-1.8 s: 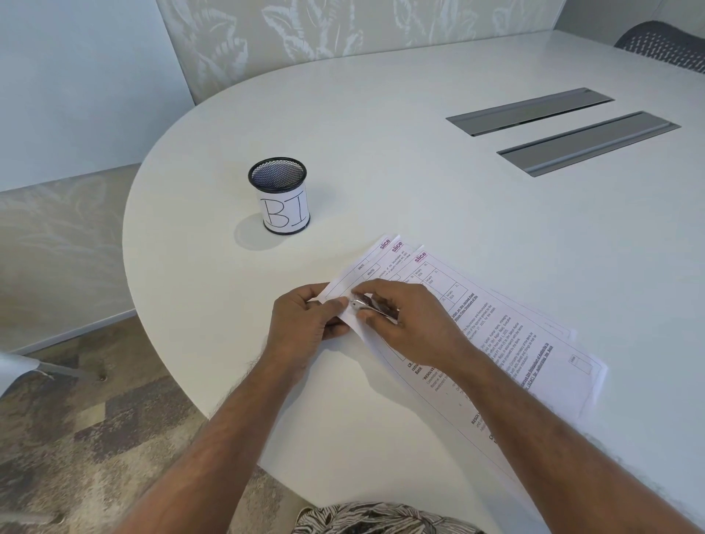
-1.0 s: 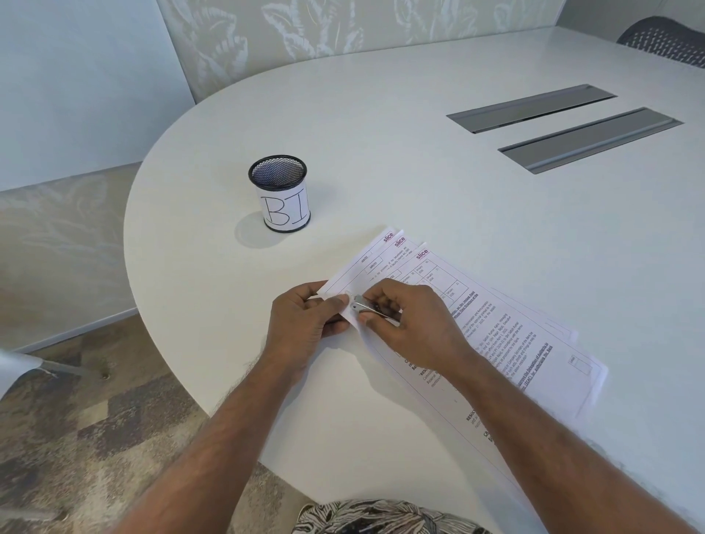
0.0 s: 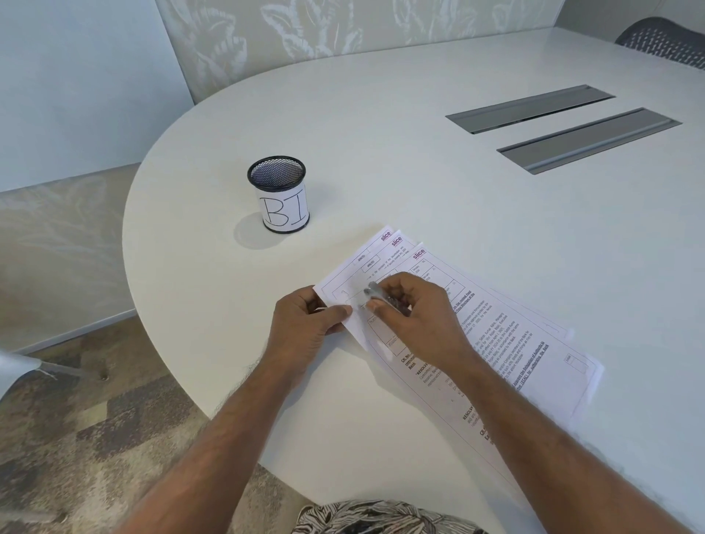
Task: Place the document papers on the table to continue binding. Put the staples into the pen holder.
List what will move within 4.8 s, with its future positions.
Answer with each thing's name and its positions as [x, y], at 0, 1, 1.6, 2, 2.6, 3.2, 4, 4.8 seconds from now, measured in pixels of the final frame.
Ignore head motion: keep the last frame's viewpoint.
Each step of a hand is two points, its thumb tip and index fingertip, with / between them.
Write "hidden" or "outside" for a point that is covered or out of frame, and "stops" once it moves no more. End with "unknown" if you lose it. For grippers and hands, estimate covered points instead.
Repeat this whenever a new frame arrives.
stack of printed papers: [476, 344] [460, 356] stops
silver and yellow stapler: [387, 299] [392, 285] [400, 289] [406, 291] stops
left hand: [345, 312]/[346, 296] [372, 346]/[369, 326] [373, 345]/[369, 327] [374, 344]/[370, 326] [373, 344]/[369, 328] [374, 346]/[370, 330] [361, 316]/[360, 299] [340, 303]/[337, 293]
right hand: [370, 301]/[374, 298] [371, 285]/[381, 263] [337, 291]/[353, 280] [349, 276]/[354, 278] [345, 279]/[349, 282] [350, 273]/[346, 279] [320, 173]/[313, 176] [299, 156]/[296, 159]

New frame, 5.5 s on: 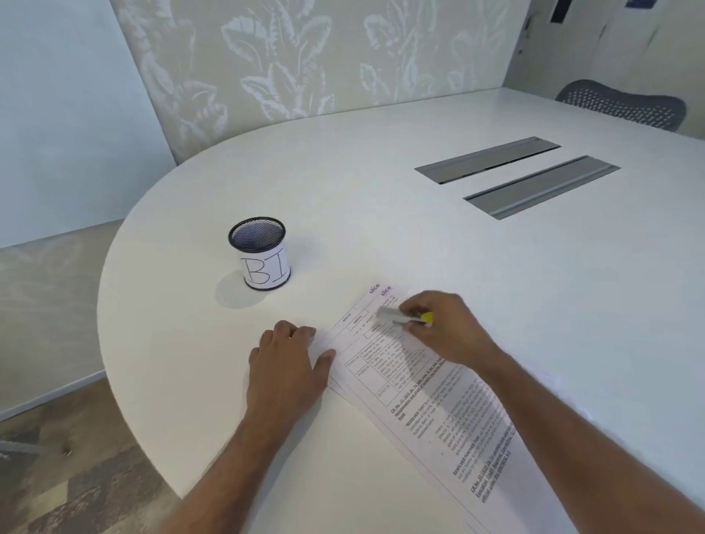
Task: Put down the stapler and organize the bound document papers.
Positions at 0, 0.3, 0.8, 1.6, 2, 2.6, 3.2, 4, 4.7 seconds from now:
stack of printed papers: [446, 407] [446, 407] [446, 407] [407, 347] [415, 327] [416, 311] [415, 266] [408, 268] [380, 371]
silver and yellow stapler: [408, 318] [438, 283] [461, 283] stops
left hand: [329, 345]/[311, 326] [354, 343]/[325, 320] [384, 348]/[323, 326] [319, 323]/[326, 316] [312, 326]/[324, 302] [318, 319]/[313, 288] [335, 190]/[329, 189] [352, 263]/[358, 240] [318, 319]/[337, 323]
right hand: [407, 324]/[402, 312] [446, 288]/[441, 278] [428, 341]/[452, 313] [533, 339]/[558, 336] [511, 333]/[512, 317] [499, 333]/[508, 308] [526, 286]/[529, 233] [466, 309]/[458, 294] [437, 377]/[421, 369]

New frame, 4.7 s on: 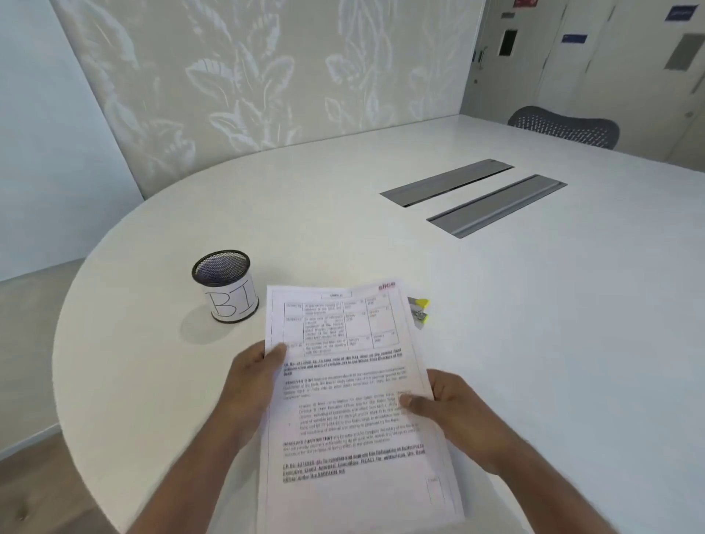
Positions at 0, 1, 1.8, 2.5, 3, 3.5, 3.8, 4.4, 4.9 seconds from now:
stack of printed papers: [350, 396] [344, 422] [353, 417] stops
silver and yellow stapler: [418, 309] [398, 267] [339, 268] [319, 283] [314, 289] [309, 295] [308, 291] [302, 292] [407, 286]
left hand: [283, 349]/[303, 352] [281, 369]/[298, 383] [291, 369]/[306, 385] [291, 371]/[304, 388] [291, 371]/[307, 383] [291, 372]/[307, 386] [291, 372]/[307, 386] [290, 374]/[307, 384] [292, 367]/[303, 385]
right hand: [401, 398]/[385, 391] [394, 250]/[392, 264] [340, 252]/[330, 263] [321, 296]/[310, 285] [310, 300]/[302, 290] [308, 309]/[300, 299] [303, 303]/[299, 295] [296, 305]/[293, 298] [403, 294]/[420, 307]

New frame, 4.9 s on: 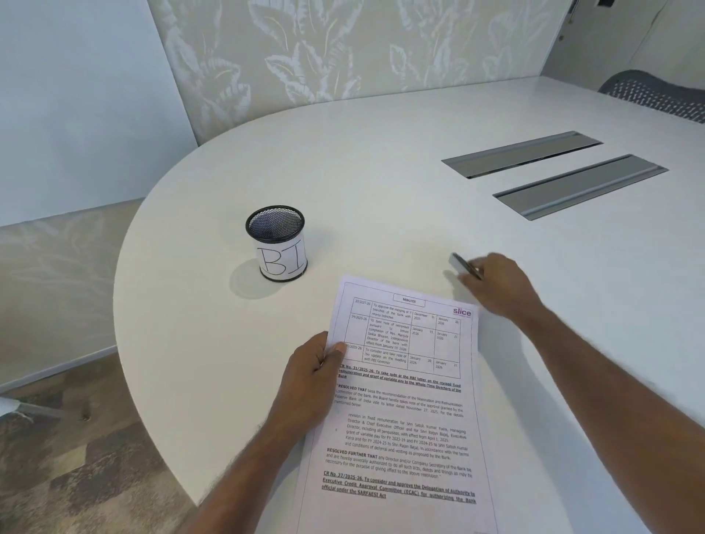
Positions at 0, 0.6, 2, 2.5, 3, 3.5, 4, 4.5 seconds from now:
stack of printed papers: [401, 402] [405, 387] [442, 307] [424, 304] [463, 256] [382, 317] [395, 359] [391, 360]
silver and yellow stapler: [469, 268] [494, 291] stops
left hand: [341, 339]/[349, 358] [336, 332]/[356, 339] [553, 365]/[558, 277] [568, 379]/[568, 289] [469, 277]/[486, 261] [310, 237]/[328, 244] [327, 302]/[320, 303] [365, 331]/[342, 293]
right hand: [463, 276]/[482, 292] [505, 291]/[477, 288] [529, 293]/[484, 265] [542, 297]/[494, 277] [596, 269]/[451, 229] [457, 311]/[446, 310] [454, 345]/[459, 342] [446, 357]/[445, 344]

